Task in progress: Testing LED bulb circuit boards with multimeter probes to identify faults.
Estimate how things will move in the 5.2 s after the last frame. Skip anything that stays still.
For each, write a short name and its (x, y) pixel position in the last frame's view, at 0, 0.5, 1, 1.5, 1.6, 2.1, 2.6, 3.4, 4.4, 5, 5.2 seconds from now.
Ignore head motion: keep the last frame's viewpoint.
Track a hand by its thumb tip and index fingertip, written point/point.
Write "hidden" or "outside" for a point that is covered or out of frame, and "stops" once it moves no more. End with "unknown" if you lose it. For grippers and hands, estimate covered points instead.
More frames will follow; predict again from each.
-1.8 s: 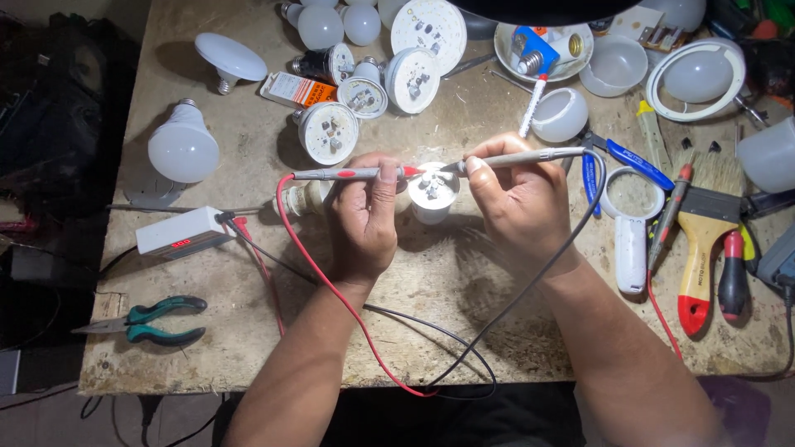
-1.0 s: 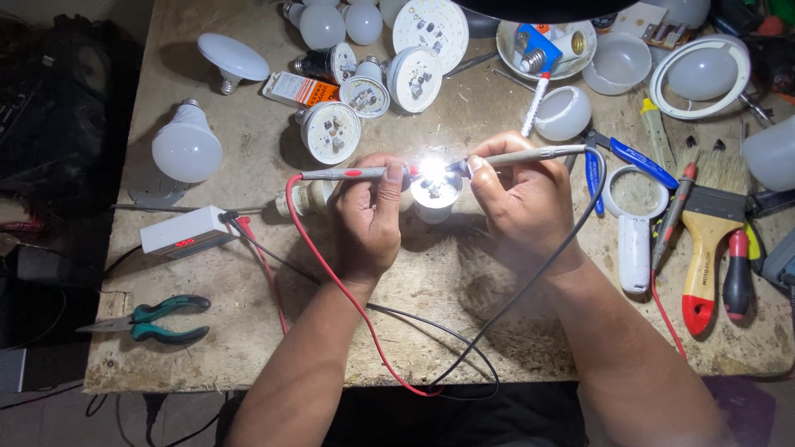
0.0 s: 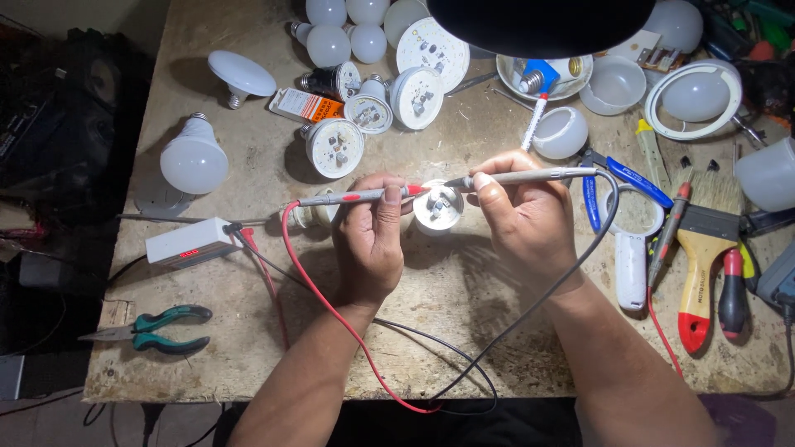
red-tipped grey test probe: (363, 196) (358, 187) (358, 192) (356, 201) (356, 202) (357, 195) (360, 199) (348, 202) (355, 208) stops
small white LED bulb with exposed circuit board: (437, 207) (431, 192) (440, 196) (428, 205) (428, 205) (436, 198) (440, 201) (434, 202) (423, 209) stops
left hand: (393, 188)/(405, 187) (385, 174)/(403, 178) (385, 181)/(404, 188) (382, 190)/(401, 190) (382, 191)/(401, 192) (385, 188)/(403, 188) (388, 189)/(406, 190) (375, 195)/(396, 191) (377, 200)/(399, 197) (378, 204)/(396, 205) (376, 199)/(396, 195)
right hand: (482, 174)/(475, 173) (481, 163)/(473, 162) (487, 169)/(478, 171) (491, 181)/(482, 185) (492, 181)/(482, 186) (484, 176)/(473, 181) (483, 180)/(474, 185) stops

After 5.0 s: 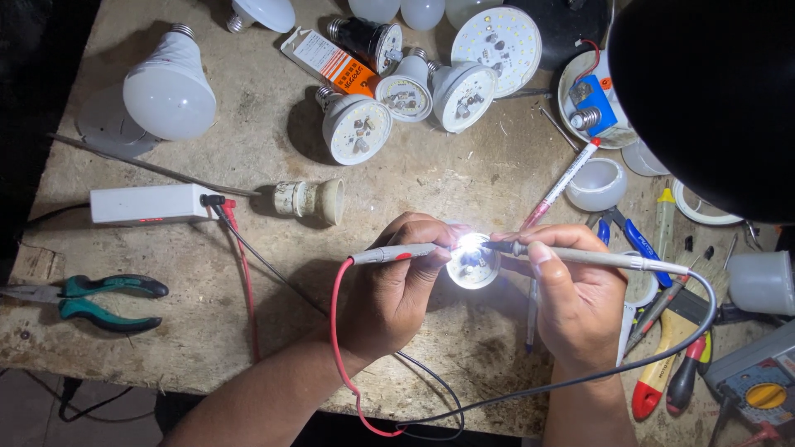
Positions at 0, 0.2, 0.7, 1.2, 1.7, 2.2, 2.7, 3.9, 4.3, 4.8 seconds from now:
red-tipped grey test probe: (401, 252) (404, 250) (399, 250) (406, 252) (413, 260) (414, 266) (413, 264) (414, 237) (416, 230) (410, 230)
black-tipped grey test probe: (584, 257) (585, 257) (586, 254) (588, 254) (589, 252) (587, 251) (587, 253) (592, 237) stops
small white LED bulb with exposed circuit board: (472, 262) (473, 260) (478, 256) (476, 258) (479, 259) (478, 259) (478, 258) (491, 252) stops
left hand: (438, 257)/(449, 253) (439, 252)/(454, 244) (432, 254)/(454, 239) (438, 254)/(452, 240) (445, 261)/(461, 245) (446, 263)/(461, 257) (445, 262)/(460, 250) (450, 234)/(459, 233) (449, 230)/(460, 234) (443, 231)/(458, 232)
right hand: (533, 244)/(526, 245) (536, 242)/(528, 243) (544, 241)/(533, 237) (545, 239)/(533, 237) (545, 241)/(537, 241) (544, 240)/(536, 241) (545, 242)/(536, 241) (558, 221)/(546, 222) (554, 223)/(539, 223) (551, 223)/(537, 223)

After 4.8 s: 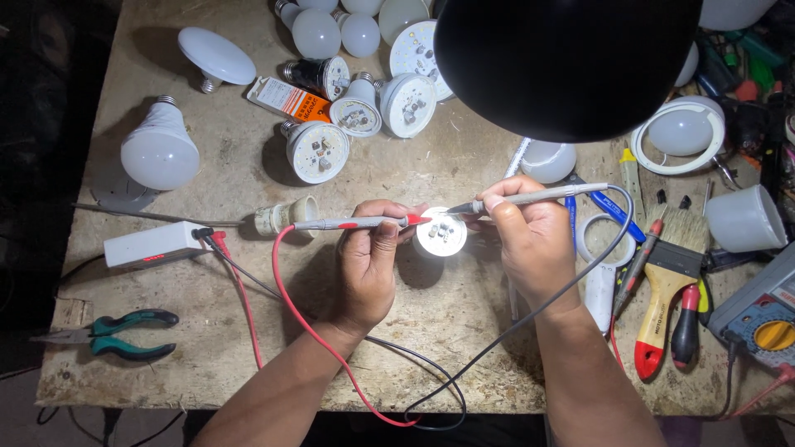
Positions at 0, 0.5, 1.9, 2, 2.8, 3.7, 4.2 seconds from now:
red-tipped grey test probe: (360, 223) (365, 226) (368, 234) (370, 234) (375, 237) (363, 232) (367, 238)
left hand: (386, 219)/(405, 219) (395, 218)/(407, 220) (402, 226)/(410, 223) (402, 225)/(411, 224) (408, 225)/(414, 226) (393, 224)/(403, 225) (397, 227)/(405, 226)

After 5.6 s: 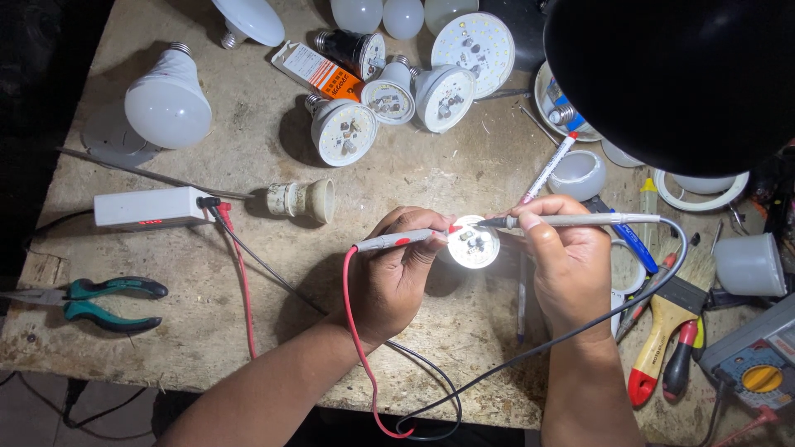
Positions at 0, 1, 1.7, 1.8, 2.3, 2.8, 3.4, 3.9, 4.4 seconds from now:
red-tipped grey test probe: (407, 237) (408, 234) (405, 239) (404, 240) (403, 238) (408, 233) (398, 225) (384, 226) (391, 229)
left hand: (440, 233)/(447, 232) (441, 230)/(446, 230) (437, 234)/(443, 236) (438, 233)/(444, 235) (438, 232)/(443, 232) (434, 234)/(447, 238) (428, 228)/(441, 224) stops

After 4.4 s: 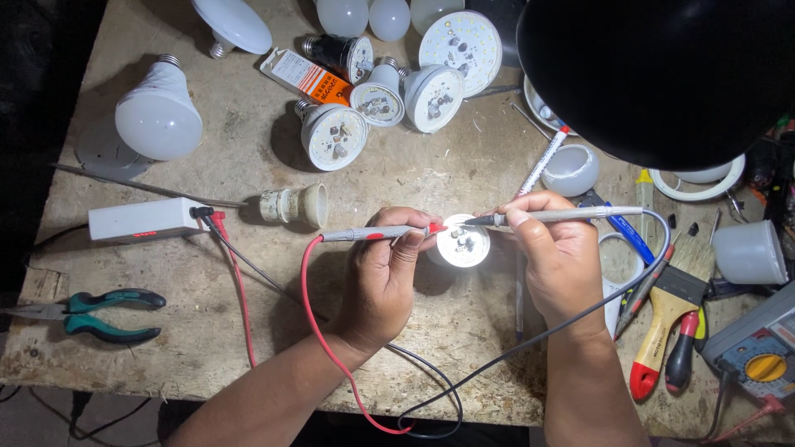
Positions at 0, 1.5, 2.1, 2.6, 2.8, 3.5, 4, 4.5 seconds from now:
red-tipped grey test probe: (383, 232) (385, 231) (374, 234) (392, 262) (390, 258) (367, 248) (385, 236) (386, 232)
small white LED bulb with exposed circuit board: (462, 241) (464, 241) (466, 243) (471, 239) (470, 239) (464, 229) (456, 226) (454, 225)
left hand: (413, 227)/(427, 228) (416, 224)/(427, 226) (405, 228)/(421, 228) (429, 256)/(438, 239) (421, 248)/(433, 230) (396, 240)/(413, 222) (417, 226)/(423, 213) (420, 219)/(426, 209)

